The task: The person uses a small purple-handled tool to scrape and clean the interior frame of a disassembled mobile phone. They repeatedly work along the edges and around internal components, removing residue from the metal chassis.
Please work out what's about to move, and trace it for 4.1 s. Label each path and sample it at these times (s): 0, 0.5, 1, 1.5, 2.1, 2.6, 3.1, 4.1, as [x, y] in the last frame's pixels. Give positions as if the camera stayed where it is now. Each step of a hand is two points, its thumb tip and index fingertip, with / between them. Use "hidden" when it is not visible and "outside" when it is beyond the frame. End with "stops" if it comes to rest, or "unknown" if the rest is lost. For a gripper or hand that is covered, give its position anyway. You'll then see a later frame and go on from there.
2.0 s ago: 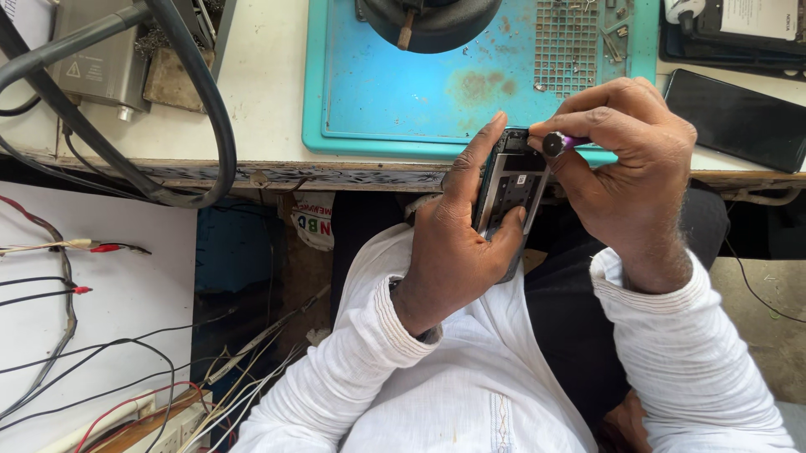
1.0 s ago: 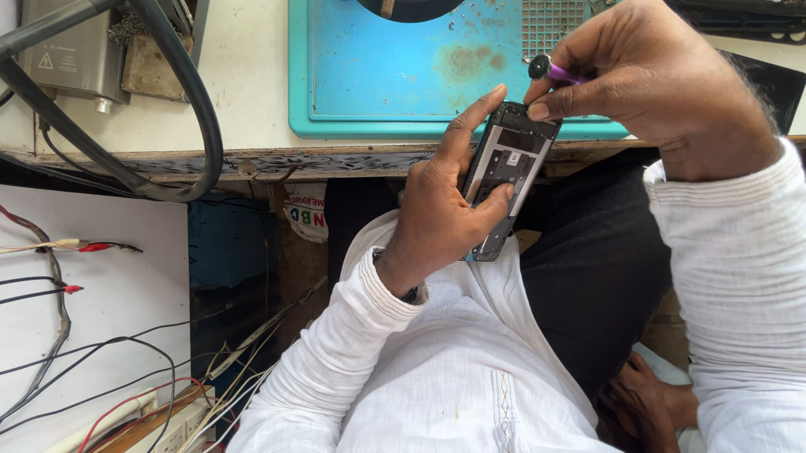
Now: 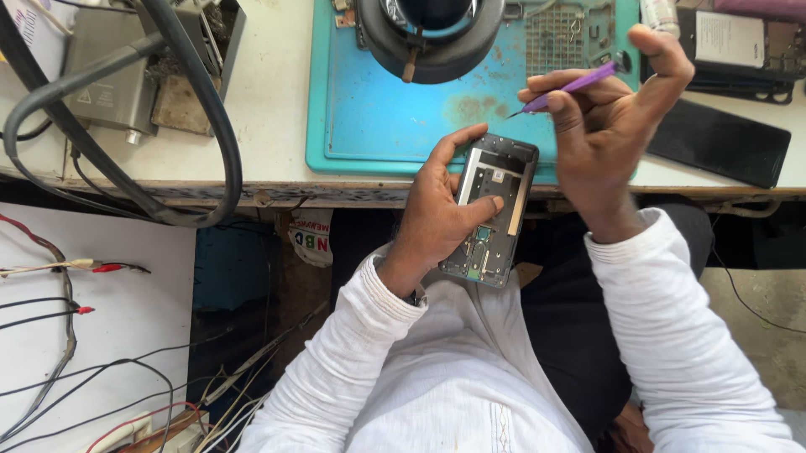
disassembled smartphone chassis: [491, 209] [490, 210] [488, 207] [490, 210] [486, 212] [490, 206] [467, 212] [472, 206]
purple precision screwdriver: [565, 88] [550, 105] [533, 92] [537, 98] [530, 105] [537, 93] [511, 45] [543, 129]
left hand: [498, 203]/[484, 125] [499, 201]/[484, 126] [500, 201]/[485, 124] [500, 204]/[486, 128] [499, 206]/[484, 129] [503, 198]/[489, 118] [468, 209]/[429, 146] [480, 206]/[466, 181]
right hand: [549, 96]/[616, 55] [525, 114]/[584, 86] [512, 103]/[572, 66] [520, 99]/[572, 64] [510, 114]/[570, 72] [510, 91]/[572, 50] [496, 61]/[503, 47] [504, 131]/[511, 131]

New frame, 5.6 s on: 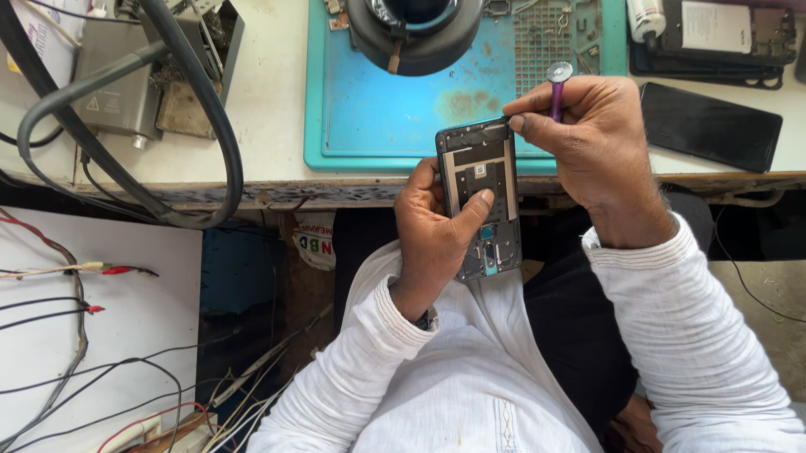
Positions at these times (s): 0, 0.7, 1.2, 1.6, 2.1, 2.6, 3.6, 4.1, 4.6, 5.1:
disassembled smartphone chassis: [481, 199] [485, 198] [478, 203] [481, 202] [481, 197] [483, 199] [480, 206] [482, 205] [482, 203] [437, 210]
purple precision screwdriver: [557, 103] [585, 73] [555, 100] [553, 101] [552, 94] [546, 89] [535, 95] [535, 96] [538, 92] [505, 48]
left hand: [488, 193]/[475, 167] [485, 189]/[436, 127] [482, 188]/[457, 130] [483, 191]/[457, 133] [481, 188]/[455, 131] [488, 188]/[464, 126] [485, 190]/[462, 130] [485, 192]/[463, 132] [484, 192]/[462, 132] [439, 205]/[406, 167]
right hand: [512, 122]/[515, 105] [568, 79]/[586, 62] [530, 103]/[595, 79] [529, 106]/[590, 82] [529, 99]/[590, 75] [509, 98]/[580, 55] [519, 96]/[577, 58] [513, 93]/[570, 68] [516, 97]/[568, 65] [507, 52]/[501, 44]

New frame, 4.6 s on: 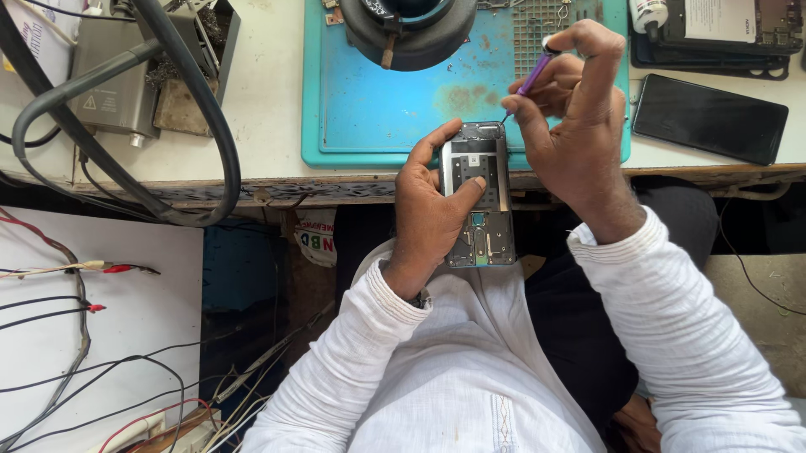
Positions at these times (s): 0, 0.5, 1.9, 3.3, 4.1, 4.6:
disassembled smartphone chassis: [477, 194] [432, 201] [483, 180] [497, 193] stops
purple precision screwdriver: [530, 81] [499, 38] [500, 119] [520, 97] [535, 87] [526, 94]
left hand: [479, 183]/[457, 123] [433, 196]/[401, 158] [489, 172]/[477, 157] [501, 188]/[495, 165] [494, 178]/[480, 115] [494, 178]/[480, 117]
right hand: [509, 86]/[559, 52] [501, 42]/[495, 35] [477, 123]/[483, 114] [504, 136]/[512, 117] [512, 98]/[573, 57] [505, 109]/[564, 73]

